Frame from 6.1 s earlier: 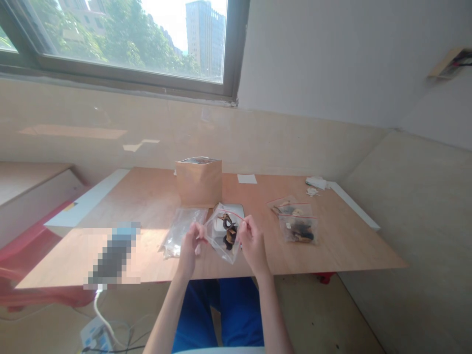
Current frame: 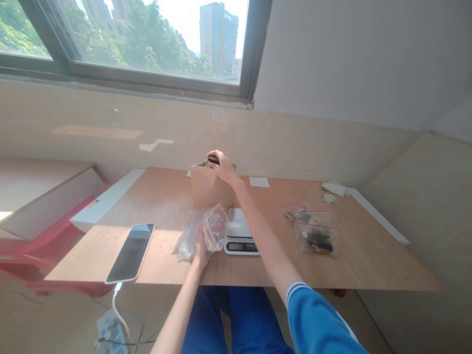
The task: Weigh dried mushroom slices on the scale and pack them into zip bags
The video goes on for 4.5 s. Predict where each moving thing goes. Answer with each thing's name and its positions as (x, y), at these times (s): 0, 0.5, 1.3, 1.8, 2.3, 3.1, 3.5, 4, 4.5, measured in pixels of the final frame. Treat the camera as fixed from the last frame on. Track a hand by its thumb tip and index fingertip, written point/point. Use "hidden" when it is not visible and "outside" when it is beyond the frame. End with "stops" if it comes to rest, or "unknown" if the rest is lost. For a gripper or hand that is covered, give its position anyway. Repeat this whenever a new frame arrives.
clear zip bag with red seal: hidden hidden (233, 228) (202, 236) stops
clear zip bag with red seal: (318, 239) (318, 239) (318, 239) (318, 239) (318, 239) (318, 239) (318, 239) (314, 228) (231, 228)
small bunch of dried mushroom slices: hidden hidden hidden (233, 220) (236, 211) (227, 165) hidden hidden hidden
right hand: (210, 163)/(206, 157) (210, 167)/(204, 167) (218, 238)/(210, 237) (231, 222)/(234, 219) (239, 207)/(237, 205) (229, 168)/(225, 166) (297, 218)/(290, 217) (295, 217)/(292, 219) (232, 218)/(220, 221)

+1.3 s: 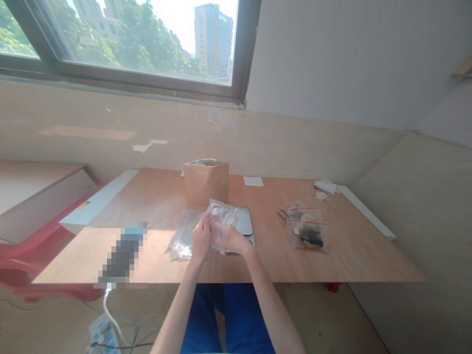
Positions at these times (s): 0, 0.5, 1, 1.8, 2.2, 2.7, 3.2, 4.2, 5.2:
clear zip bag with red seal: (221, 223) (193, 232) stops
clear zip bag with red seal: (308, 235) (308, 235) (308, 235) (308, 235) (308, 235) (304, 224) (220, 223) (222, 240) (224, 244)
small bunch of dried mushroom slices: hidden (226, 218) (229, 209) (220, 164) hidden hidden hidden hidden hidden
left hand: (207, 215)/(214, 214) (179, 220)/(176, 216) (203, 230)/(200, 219) (202, 230)/(200, 219) (202, 229)/(201, 219) (196, 230)/(200, 223) (222, 226)/(223, 227) (221, 229)/(219, 238) (205, 231)/(220, 227)
right hand: (211, 236)/(203, 235) (224, 220)/(227, 217) (232, 205)/(230, 203) (222, 167)/(218, 166) (290, 215)/(283, 215) (287, 215)/(284, 217) (224, 215)/(212, 219) (220, 233)/(216, 242) (230, 231)/(223, 228)

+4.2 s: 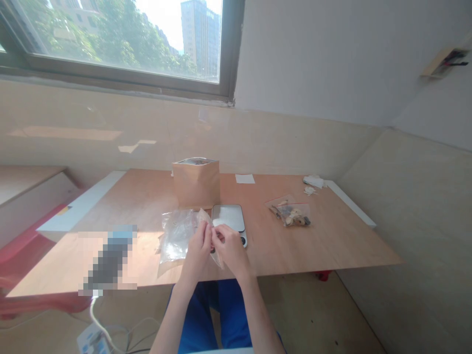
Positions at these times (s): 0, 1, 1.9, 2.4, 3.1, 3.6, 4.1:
handful of dried mushroom slices: hidden (216, 232) (212, 237) (223, 218) (202, 157) (202, 148) (197, 162)
left hand: (212, 226)/(211, 235) (197, 230)/(212, 225) (193, 230)/(200, 221) (200, 229)/(207, 219) (195, 233)/(202, 222) stops
right hand: (212, 230)/(207, 240) (221, 228)/(214, 225) (206, 233)/(203, 233) (215, 213)/(216, 215) (194, 156)/(198, 158) (193, 143)/(196, 146) (191, 162)/(192, 165)

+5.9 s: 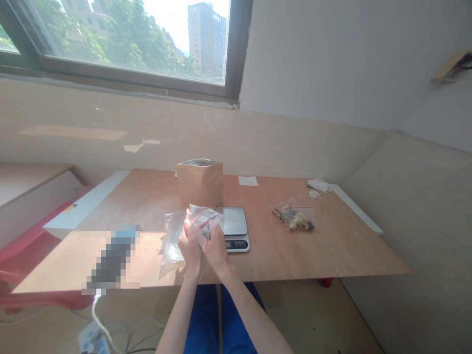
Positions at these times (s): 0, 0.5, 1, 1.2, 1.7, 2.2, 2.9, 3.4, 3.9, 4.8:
clear zip bag with red seal: (204, 227) (208, 230) (197, 229) (194, 228) (187, 232) stops
handful of dried mushroom slices: (206, 234) (210, 230) (217, 223) (217, 217) (223, 213) (211, 160) (192, 161) hidden hidden hidden
right hand: (196, 227)/(194, 222) (200, 226)/(200, 224) (218, 211)/(218, 216) (225, 205)/(223, 211) (231, 200)/(231, 207) (219, 148)/(219, 153) (186, 153)/(187, 157) (184, 165)/(184, 169) (191, 161)/(194, 164) (211, 215)/(203, 215)

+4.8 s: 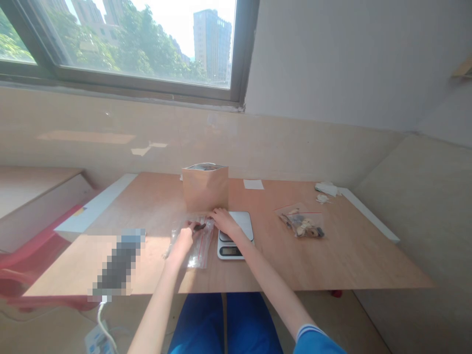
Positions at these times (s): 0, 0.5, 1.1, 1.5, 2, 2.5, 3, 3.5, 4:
clear zip bag with red seal: (308, 226) (308, 226) (308, 226) (308, 226) (308, 226) (308, 226) (311, 230) (261, 245) (225, 244)
dark dried mushroom slice: (198, 227) (187, 172) (198, 161) (201, 165) hidden hidden hidden hidden hidden
brown dried mushroom slice: (210, 215) (211, 172) (207, 157) (209, 164) hidden hidden hidden hidden hidden
left hand: (201, 228)/(203, 226) (191, 176)/(190, 174) (200, 163)/(199, 163) (199, 165)/(199, 167) (204, 169)/(204, 164) (201, 172)/(202, 175) (202, 175)/(202, 166) (250, 240)/(248, 244) (223, 232)/(220, 247)
right hand: (217, 219)/(208, 220) (214, 174)/(208, 169) (211, 156)/(206, 153) (213, 162)/(206, 161) (217, 171)/(208, 172) (271, 204)/(273, 198) (307, 241)/(305, 233) (282, 227)/(275, 232) (221, 236)/(224, 247)

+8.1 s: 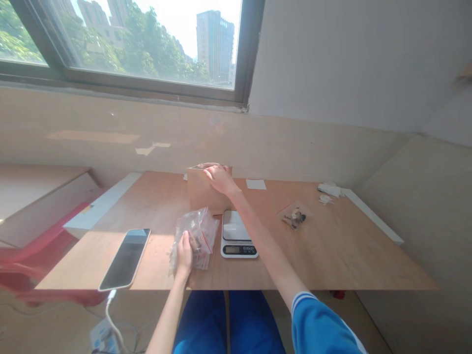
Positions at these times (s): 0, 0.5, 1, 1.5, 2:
clear zip bag with red seal: (197, 232) (198, 237) (203, 238) (195, 236) (191, 242)
dark and tan dried mushroom slices: hidden hidden (201, 246) (217, 239) (241, 227)
left hand: (186, 233)/(190, 230) (187, 234)/(194, 229) (192, 231)/(201, 228) (180, 233)/(189, 229) (201, 230)/(210, 220)
right hand: (206, 170)/(203, 173) (203, 241)/(199, 244) (200, 255)/(199, 245) (211, 242)/(208, 236) (245, 227)/(243, 222)

